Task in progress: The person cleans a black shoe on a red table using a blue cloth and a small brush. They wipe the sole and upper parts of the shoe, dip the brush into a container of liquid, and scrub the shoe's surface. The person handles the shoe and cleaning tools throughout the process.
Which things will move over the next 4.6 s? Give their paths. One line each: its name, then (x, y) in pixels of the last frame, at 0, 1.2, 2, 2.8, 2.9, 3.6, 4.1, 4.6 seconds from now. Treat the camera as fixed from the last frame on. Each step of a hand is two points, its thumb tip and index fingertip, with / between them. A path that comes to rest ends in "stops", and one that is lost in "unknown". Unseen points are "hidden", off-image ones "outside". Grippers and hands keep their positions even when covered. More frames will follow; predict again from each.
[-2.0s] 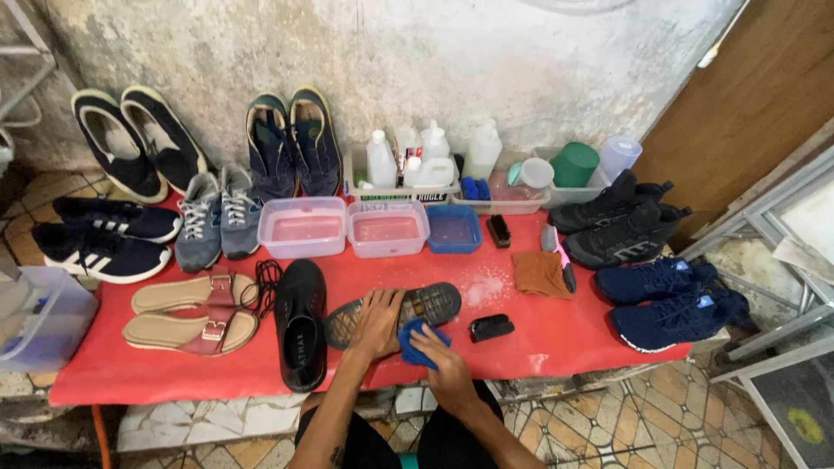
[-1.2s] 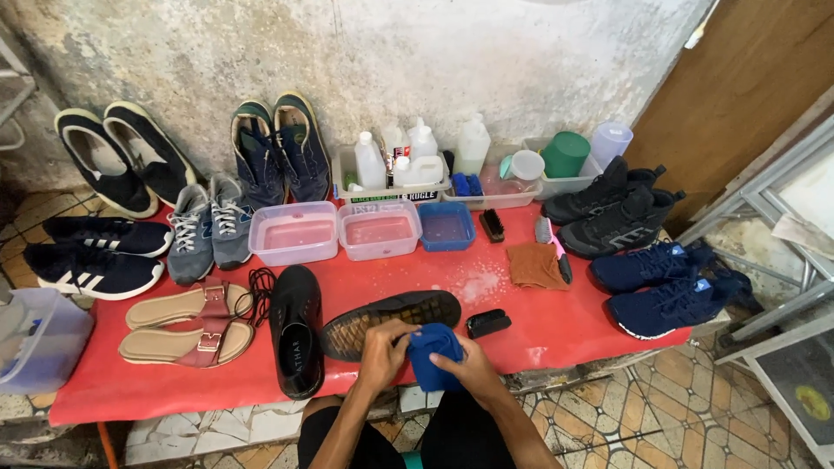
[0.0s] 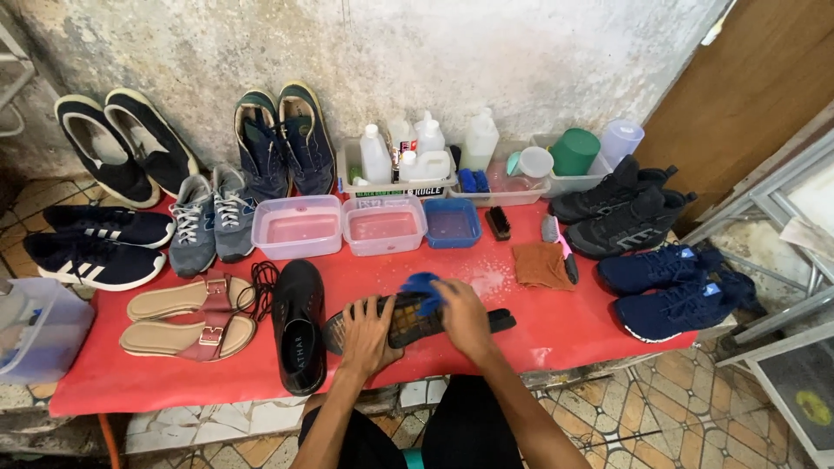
blue cloth: (422, 290) (458, 296) (448, 357) (419, 337) (419, 340) (430, 298) (427, 296) (468, 323)
left hand: (396, 346)/(392, 298) (407, 344)/(394, 294) (413, 334)/(396, 292) (404, 329)/(396, 293) (410, 347)/(396, 294) (415, 337)/(397, 293) stops
right hand: (448, 308)/(431, 283) (458, 321)/(457, 302) (456, 350)/(453, 363) (423, 365)/(413, 343) (431, 353)/(429, 346) (428, 325)/(426, 307) (432, 322)/(423, 307) (479, 315)/(472, 313)

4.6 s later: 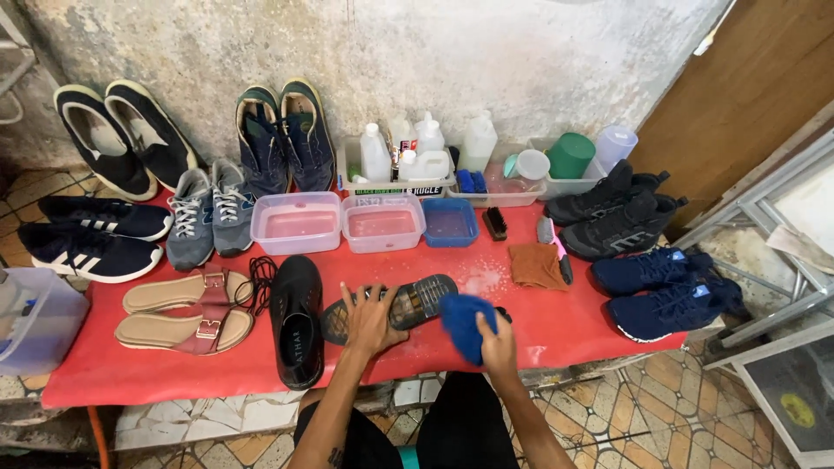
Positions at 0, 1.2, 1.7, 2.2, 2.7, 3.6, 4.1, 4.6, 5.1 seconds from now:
black leather shoe: (390, 309) (392, 304) (406, 315) (393, 324) (403, 329) (415, 347) (380, 321) (362, 322) (403, 322)
blue cloth: (465, 323) (423, 330) (464, 270) (446, 328) (558, 305) (455, 284) (570, 292) (558, 315) (564, 329)
left hand: (414, 330)/(397, 286) (396, 314)/(401, 281) (419, 334)/(400, 304) (415, 347)/(391, 312) (392, 328)/(394, 315) (431, 352)/(412, 322) (391, 328)/(360, 300) (373, 327)/(341, 306) (414, 353)/(381, 298)
right hand: (477, 315)/(469, 313) (427, 343)/(428, 328) (466, 292)/(462, 271) (458, 326)/(452, 313) (565, 306)/(558, 308) (456, 302)/(453, 278) (575, 303)/(572, 295) (543, 329)/(559, 310) (500, 333)/(525, 295)

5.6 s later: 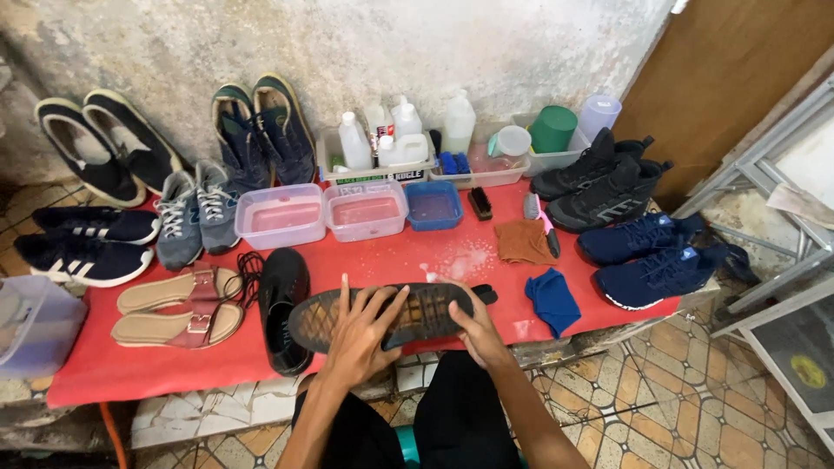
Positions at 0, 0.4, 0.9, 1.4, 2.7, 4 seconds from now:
black leather shoe: (382, 317) (381, 289) (394, 266) (408, 269) (425, 246) (416, 254)
black leather shoe: (281, 307) (281, 307) (281, 307) (281, 307) (353, 278) (352, 272)
left hand: (397, 355)/(406, 287) (387, 320)/(327, 265) (341, 293)/(304, 254) (331, 299)/(274, 270) (333, 329)/(346, 315) (335, 314)/(356, 304)
right hand: (448, 304)/(439, 283) (466, 277)/(460, 269) (489, 275)/(471, 257) (480, 286)/(478, 263) (451, 318)/(445, 290) (415, 337)/(424, 292)

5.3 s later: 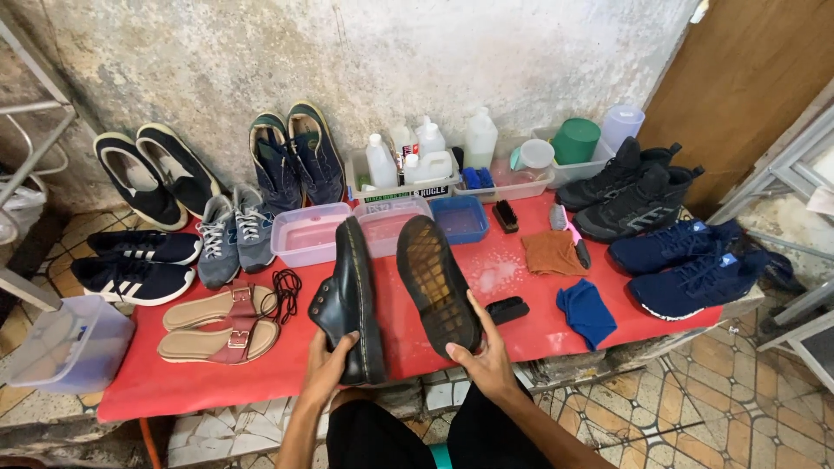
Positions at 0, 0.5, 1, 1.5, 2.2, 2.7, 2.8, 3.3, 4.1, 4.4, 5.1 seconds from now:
black leather shoe: (438, 287) (447, 295) (437, 282) (401, 280) (400, 295) (395, 288) (397, 289) (437, 287) (411, 310) stops
black leather shoe: (349, 301) (319, 322) (318, 328) stops
small black brush: (507, 310) (507, 310) (507, 310) (507, 310) (507, 310) (507, 310) (507, 310) (503, 308) (500, 305) (499, 306) (496, 278)
left hand: (351, 337)/(351, 326) (327, 343)/(322, 301) (405, 314)/(393, 293) (405, 301)/(385, 286) (385, 306)/(374, 291) (386, 312)/(366, 298) (390, 316)/(374, 303) (413, 352)/(388, 282) (399, 341)/(393, 286) (404, 338)/(413, 288) (418, 315)/(418, 291)
right hand: (451, 351)/(468, 296) (463, 350)/(475, 306) (451, 367)/(471, 308) (436, 353)/(436, 294) (456, 346)/(439, 307) (470, 305)/(457, 292) (472, 302)/(458, 293) (488, 272)/(484, 275) (503, 299)/(528, 303) (495, 307)/(519, 307) (492, 287)/(514, 269)

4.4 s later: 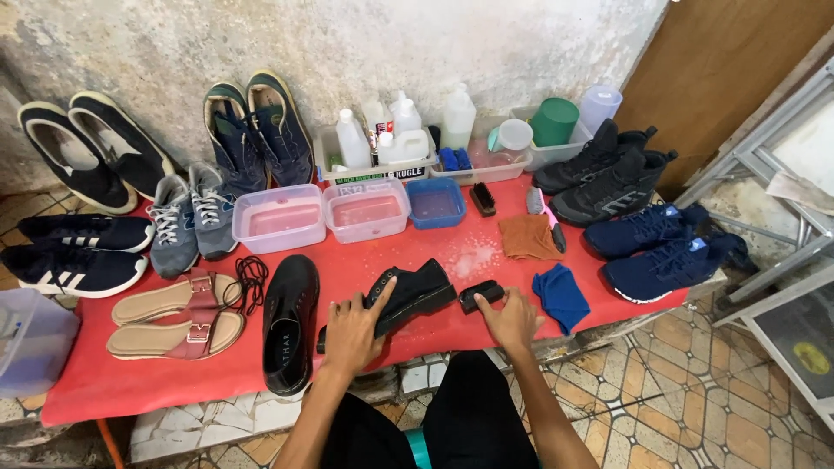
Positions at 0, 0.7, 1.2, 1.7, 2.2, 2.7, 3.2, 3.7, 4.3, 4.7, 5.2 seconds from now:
black leather shoe: (391, 304) (389, 300) (374, 302) (381, 296) (382, 295) (377, 296) (377, 291) (376, 294) stops
small black brush: (481, 296) (479, 269) (391, 196) (364, 198) (357, 200) (349, 194) (416, 259) (430, 262) (417, 271) (420, 270) (406, 274)
left hand: (382, 331)/(392, 280) (397, 307)/(397, 282) (380, 317)/(378, 292) (389, 310)/(387, 286) (389, 309)/(386, 286) (390, 311)/(381, 285) (385, 310)/(375, 276) (384, 311)/(379, 278) (383, 317)/(382, 281) (374, 319)/(384, 284) (373, 315)/(382, 285)
right hand: (475, 296)/(499, 295) (472, 276)/(495, 257) (405, 211)/(394, 188) (386, 207)/(369, 197) (378, 211)/(361, 198) (365, 201)/(356, 185) (426, 273)/(421, 247) (435, 279)/(429, 258) (421, 288)/(418, 261) (429, 287)/(426, 262) (414, 296)/(408, 273)

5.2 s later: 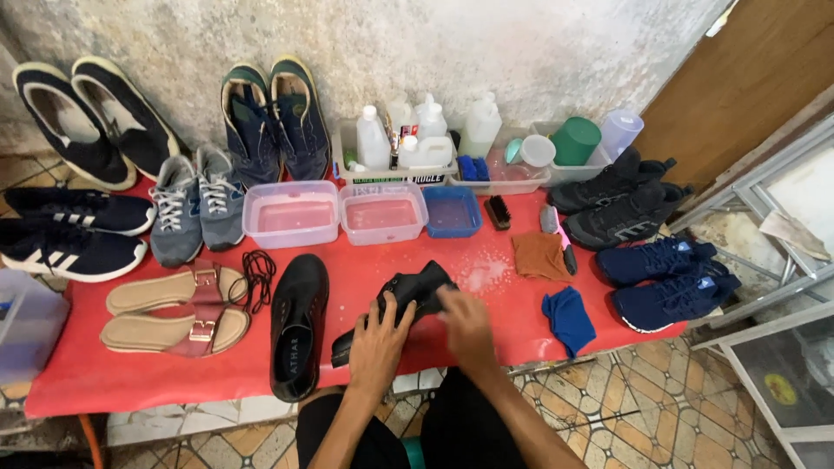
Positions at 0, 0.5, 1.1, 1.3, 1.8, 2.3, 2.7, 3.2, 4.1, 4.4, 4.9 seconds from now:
small black brush: (447, 297) (441, 304) (458, 288) (458, 297) (463, 291) (450, 298) (468, 286) (457, 292) (467, 287) (465, 288) (471, 285)
right hand: (443, 314)/(439, 290) (436, 317)/(432, 295) (455, 305)/(441, 286) (438, 314)/(445, 287) (443, 305)/(459, 285) (430, 318)/(442, 286) (448, 298)/(467, 279) (443, 307)/(459, 281) (446, 300)/(466, 281) (445, 299)/(465, 283) (455, 296)/(471, 279)

